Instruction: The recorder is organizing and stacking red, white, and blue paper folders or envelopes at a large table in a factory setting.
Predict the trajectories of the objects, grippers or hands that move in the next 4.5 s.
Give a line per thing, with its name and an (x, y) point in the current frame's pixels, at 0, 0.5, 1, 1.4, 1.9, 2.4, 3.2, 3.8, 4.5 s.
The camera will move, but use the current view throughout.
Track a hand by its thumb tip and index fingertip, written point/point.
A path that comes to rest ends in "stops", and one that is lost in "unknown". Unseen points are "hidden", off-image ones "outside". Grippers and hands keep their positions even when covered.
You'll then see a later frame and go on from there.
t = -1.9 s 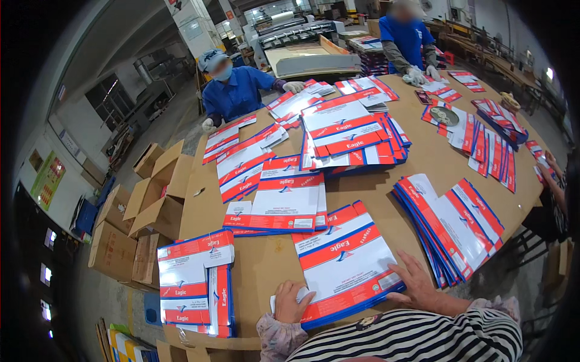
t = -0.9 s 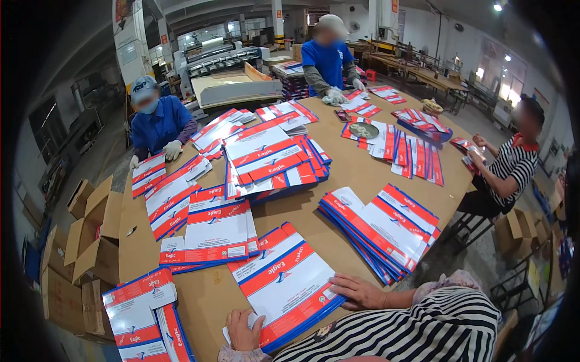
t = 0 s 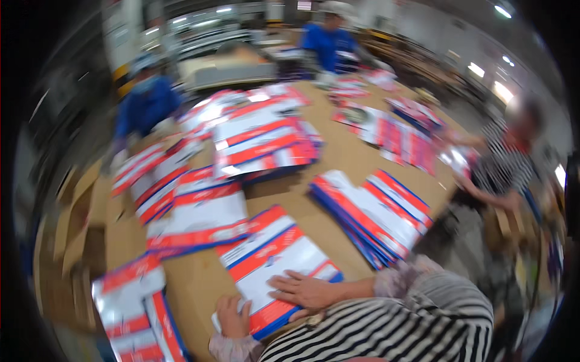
red, white and blue flat Eagle carton: (276, 270) (276, 270) (276, 270) (276, 270) (276, 270) (276, 270) (276, 270) (281, 266) (209, 223)
left hand: (250, 305)/(241, 301) (255, 303)/(246, 298) (247, 302)/(240, 300) (239, 302)/(236, 302) (241, 310)/(235, 306) (244, 308)/(235, 308) (245, 308)/(238, 307) (228, 314)/(226, 307) (256, 322)/(240, 311)

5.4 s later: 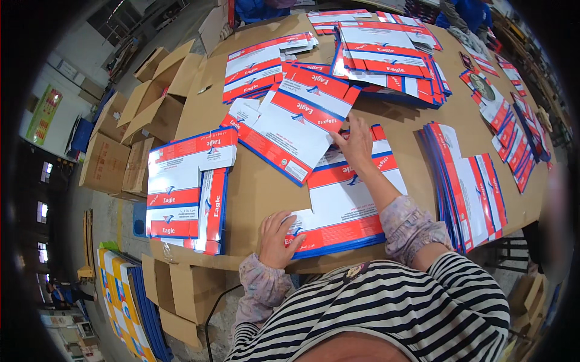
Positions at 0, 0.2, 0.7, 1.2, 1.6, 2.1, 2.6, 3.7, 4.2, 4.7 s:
red, white and blue flat Eagle carton: (295, 122) (294, 122) (283, 116) (288, 112) (288, 113) stops
left hand: (302, 238)/(294, 219) (301, 238)/(293, 220) (297, 239)/(289, 220) (298, 239)/(291, 218) (296, 239)/(291, 218) (295, 239)/(288, 220) (297, 238)/(292, 217) (312, 223)/(298, 203) (309, 226)/(302, 208) (316, 219)/(307, 202)
right hand: (332, 135)/(348, 113) (330, 119)/(338, 119) (314, 103)/(318, 103) (323, 101)/(330, 95) (325, 95)/(331, 87) (327, 88)/(335, 80) (332, 102)/(338, 83) (371, 244)/(368, 208) (371, 245)/(377, 220) (369, 242)/(376, 216)

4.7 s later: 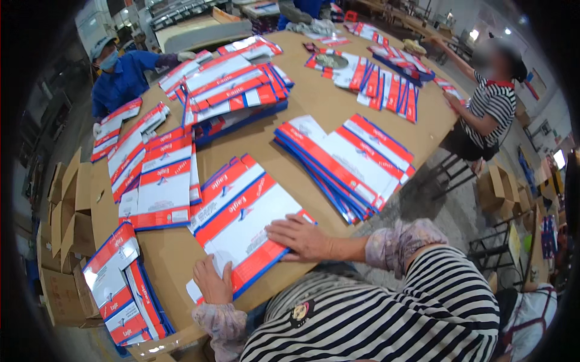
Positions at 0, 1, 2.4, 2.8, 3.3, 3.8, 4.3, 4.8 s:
red, white and blue flat Eagle carton: (246, 224) (246, 224) (244, 239) (247, 166) (358, 162) (353, 168) stops
left hand: (228, 267)/(211, 256) (230, 268)/(214, 262) (214, 257)/(209, 256) (171, 266)/(160, 257) (233, 268)/(215, 258) (227, 262)/(214, 261) (228, 257)/(217, 255) (225, 255)/(215, 251)

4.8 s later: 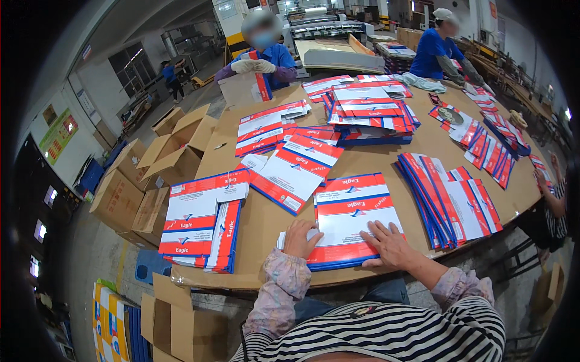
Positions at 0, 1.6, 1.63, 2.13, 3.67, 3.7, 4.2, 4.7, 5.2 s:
red, white and blue flat Eagle carton: (356, 224) (471, 151) (477, 154) (454, 215) (454, 215) (454, 215) hidden hidden hidden
red, white and blue flat Eagle carton: hidden (357, 226) (357, 226) (357, 226) (380, 200) (390, 194) (444, 195) (444, 203) (444, 203)
red, white and blue flat Eagle carton: hidden hidden hidden hidden (357, 225) (357, 225) (357, 225) (357, 225) (380, 205)
left hand: (320, 234)/(314, 228) (297, 217)/(294, 206) (299, 225)/(296, 213) (314, 238)/(312, 230) (294, 207)/(293, 204) (287, 202)/(285, 199) (313, 247)/(308, 235) (312, 244)/(310, 232) (281, 228)/(277, 219)
right hand: (363, 266)/(363, 232) (486, 178)/(474, 149) (483, 180)/(474, 152) (399, 231)/(401, 203) (412, 229)/(391, 213) (424, 218)/(403, 201) (435, 214)/(442, 201) (361, 271)/(355, 239) (410, 228)/(384, 215)

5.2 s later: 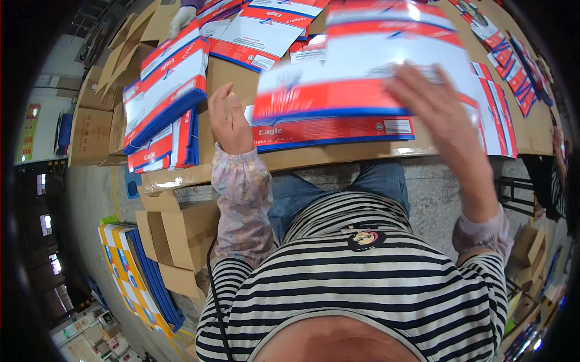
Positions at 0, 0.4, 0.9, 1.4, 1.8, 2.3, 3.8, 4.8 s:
red, white and blue flat Eagle carton: (385, 65) (469, 87) (467, 89) (467, 89) (467, 89) (467, 89) hidden hidden
red, white and blue flat Eagle carton: (344, 129) (344, 129) (344, 129) (344, 129) (350, 91) (373, 55) (466, 89) hidden
red, white and blue flat Eagle carton: hidden hidden hidden hidden hidden (338, 126) (347, 90) (467, 84)
left hand: (244, 96)/(238, 86) (290, 112)/(284, 96) (292, 114)/(286, 100) (287, 114)/(281, 97) (280, 104)/(277, 101) (230, 81)/(239, 78) (283, 103)/(277, 94) (291, 112)/(282, 95)
right hand: (426, 107)/(391, 79) (462, 104)/(473, 97) (357, 149)/(346, 107) (352, 144)/(350, 107) (352, 148)/(341, 109) (423, 117)/(399, 82) (354, 135)/(346, 107) (428, 97)/(441, 72)

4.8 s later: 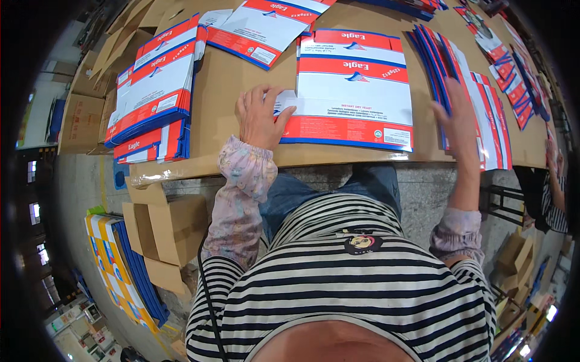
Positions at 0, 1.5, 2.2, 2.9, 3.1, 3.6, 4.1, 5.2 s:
red, white and blue flat Eagle carton: (353, 91) (475, 101) stops
red, white and blue flat Eagle carton: hidden (352, 91) (352, 91) (352, 91) (352, 91) (352, 91) (353, 90) outside
left hand: (291, 108)/(283, 90) (292, 114)/(281, 97) (292, 109)/(291, 93) (293, 105)/(291, 92) (294, 107)/(290, 95) (291, 101)/(286, 100) (295, 92)/(290, 90) (291, 116)/(278, 96)
right hand: (431, 104)/(447, 81) (430, 104)/(444, 80) (348, 145)/(350, 108) (348, 144)/(350, 110) (349, 143)/(347, 111) (346, 142)/(347, 109) (349, 138)/(345, 112) (262, 4)/outside

